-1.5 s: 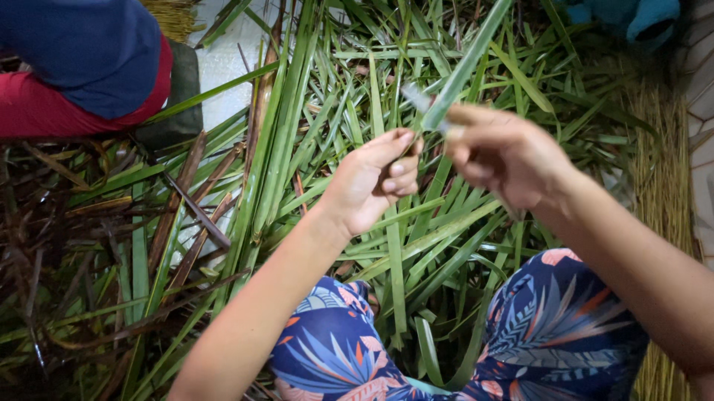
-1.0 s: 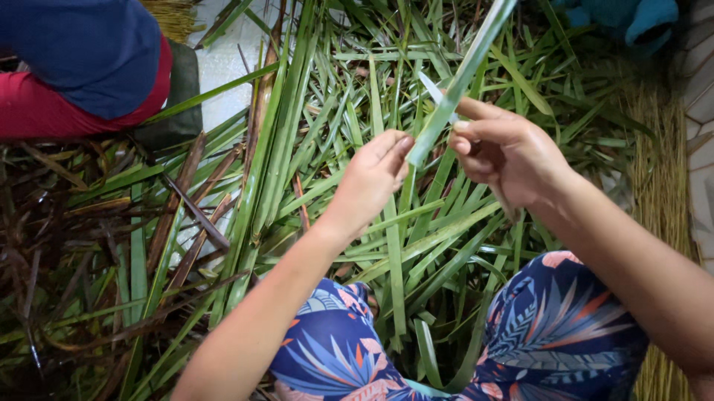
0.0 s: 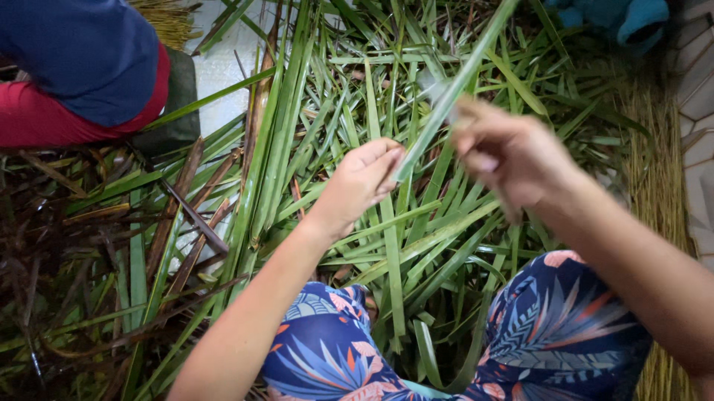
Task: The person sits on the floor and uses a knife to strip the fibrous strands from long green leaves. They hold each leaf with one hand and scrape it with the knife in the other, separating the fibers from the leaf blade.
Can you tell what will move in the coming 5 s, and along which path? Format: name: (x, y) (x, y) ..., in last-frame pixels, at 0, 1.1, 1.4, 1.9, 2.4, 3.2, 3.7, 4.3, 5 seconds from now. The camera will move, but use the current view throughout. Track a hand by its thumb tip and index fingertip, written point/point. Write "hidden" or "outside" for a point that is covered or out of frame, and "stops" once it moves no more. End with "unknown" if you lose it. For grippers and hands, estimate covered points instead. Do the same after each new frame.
small knife with pale handle: (464, 136) (500, 116) (491, 123) (532, 101) (507, 115) (527, 107) (587, 103) (634, 99) (602, 51)
long green palm leaf: (455, 89) (445, 133) (441, 133) (432, 138) (416, 162) (391, 189) (382, 192) (430, 158) hidden
left hand: (397, 160)/(414, 168) (405, 178)/(415, 167) (403, 167)/(409, 158) (399, 170)/(401, 175) (409, 163)/(421, 157) (410, 166)/(418, 158) (358, 193)/(370, 187) (306, 249)/(304, 254) (382, 114)/(392, 106)
right hand: (462, 139)/(439, 111) (489, 103)/(478, 71) (481, 116)/(469, 87) (524, 90)/(513, 61) (498, 100)/(487, 72) (523, 86)/(517, 64) (593, 73)/(593, 51) (644, 65)/(648, 71) (581, 89)/(597, 24)

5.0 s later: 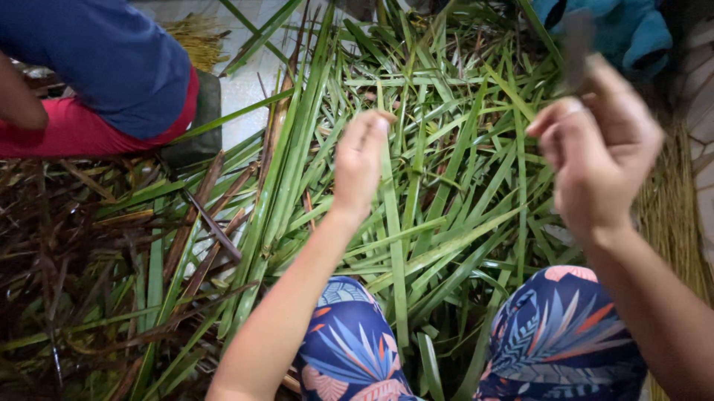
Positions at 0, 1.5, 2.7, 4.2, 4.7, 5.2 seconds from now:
small knife with pale handle: (578, 78) (480, 133) (486, 136) (509, 138) (470, 164) hidden
long green palm leaf: hidden (497, 93) (437, 136) (446, 130) (436, 182) hidden
left hand: (387, 131)/(396, 124) (457, 145)/(468, 141) (400, 167)/(409, 163) (415, 173)/(422, 176) (420, 199)/(419, 198) (360, 279)/(359, 269)
right hand: (563, 111)/(571, 55) (473, 121)/(478, 129) (475, 130)/(464, 120) (494, 127)/(496, 97) (454, 183)/(460, 185) unknown

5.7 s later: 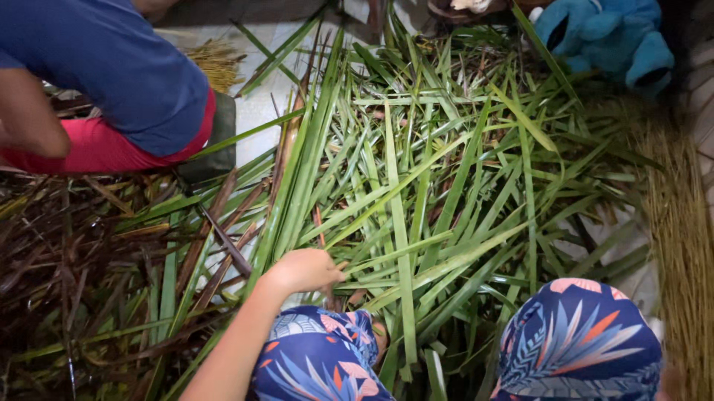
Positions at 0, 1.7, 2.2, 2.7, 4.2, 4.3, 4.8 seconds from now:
small knife with pale handle: hidden hidden hidden hidden (451, 161) (453, 175) (420, 197)
long green palm leaf: hidden hidden hidden hidden (278, 209) (274, 206) (350, 100)
right hand: (643, 351)/(641, 356) (474, 278)/(473, 272) (477, 300)/(476, 293) (505, 286)/(502, 279) (449, 177)/(429, 168) (449, 181)/(430, 173) (413, 210)/(397, 196)

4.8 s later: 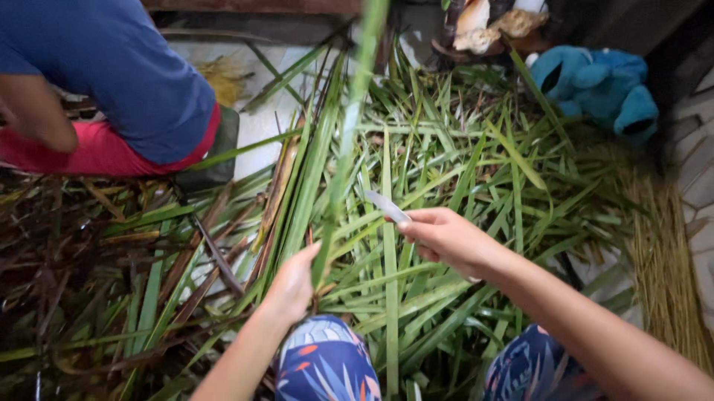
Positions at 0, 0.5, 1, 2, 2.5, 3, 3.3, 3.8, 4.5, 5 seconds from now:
small knife with pale handle: (411, 225) (413, 233) (417, 221) (455, 196) (443, 210) (481, 186) (437, 218) (482, 186) (475, 192) (445, 217)
long green palm leaf: (350, 128) (438, 119) (429, 137) (448, 151) (456, 161) (461, 166) (447, 175) (456, 170) (444, 182) (435, 189)
left hand: (319, 250)/(330, 251) (401, 218)/(404, 201) (398, 217)/(406, 215) (389, 228)/(393, 243) (391, 241)/(391, 246) (376, 244)/(375, 255) (400, 226)/(400, 231) (385, 226)/(390, 231) (382, 235)/(390, 236) (401, 228)/(407, 227)
right hand: (404, 237)/(389, 222) (402, 226)/(393, 202) (415, 225)/(401, 220) (453, 197)/(432, 180) (440, 211)/(432, 198) (479, 180)/(472, 174) (435, 213)/(433, 206) (483, 179)/(476, 174) (469, 188)/(470, 187) (443, 209)/(442, 205)

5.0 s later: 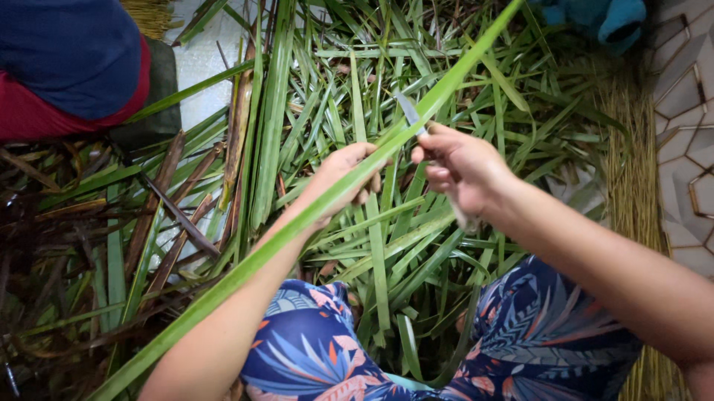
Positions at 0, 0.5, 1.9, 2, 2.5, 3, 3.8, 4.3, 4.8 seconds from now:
small knife with pale handle: (431, 150) (466, 125) (550, 83) (533, 93) (457, 123) (443, 131) (409, 164) (410, 162) (483, 126)
long green palm leaf: (418, 118) (427, 114) (456, 118) (441, 112) (451, 90) (444, 89) (429, 79) (437, 67) (442, 69)
left hand: (383, 168)/(388, 166) (371, 185)/(375, 182) (357, 210)/(356, 207) (356, 197)/(358, 192) (389, 176)/(383, 155) (376, 177)/(381, 165) (378, 147)/(396, 139) (380, 148)/(378, 171) (381, 153)/(383, 178)
right hand: (429, 141)/(426, 137) (460, 116)/(455, 109) (542, 63)/(538, 60) (522, 72)/(508, 68) (462, 108)/(459, 110) (438, 121)/(431, 125) (399, 155)/(374, 125) (409, 166)/(380, 132) (470, 97)/(448, 66)

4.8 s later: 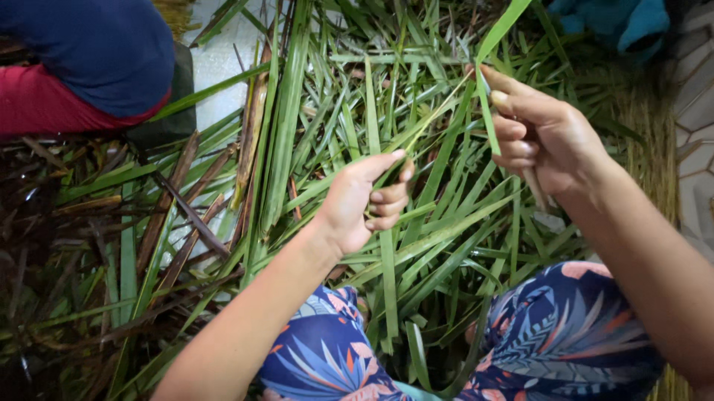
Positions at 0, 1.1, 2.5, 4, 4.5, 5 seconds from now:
small knife with pale handle: (508, 136) (476, 165) (483, 150) (511, 125) (555, 102) (520, 143)
long green palm leaf: (469, 78) (449, 94) (451, 125) (453, 132) (448, 122) (411, 134)
left hand: (402, 160)/(403, 186) (397, 171)/(407, 174) (404, 153)/(408, 144) (378, 165)/(390, 162) (346, 172)/(351, 166) (351, 170)/(351, 171)
right hand: (497, 107)/(472, 74) (458, 134)/(441, 114) (477, 117)/(462, 95) (507, 103)/(499, 81) (555, 83)/(548, 60) (502, 123)/(491, 106)

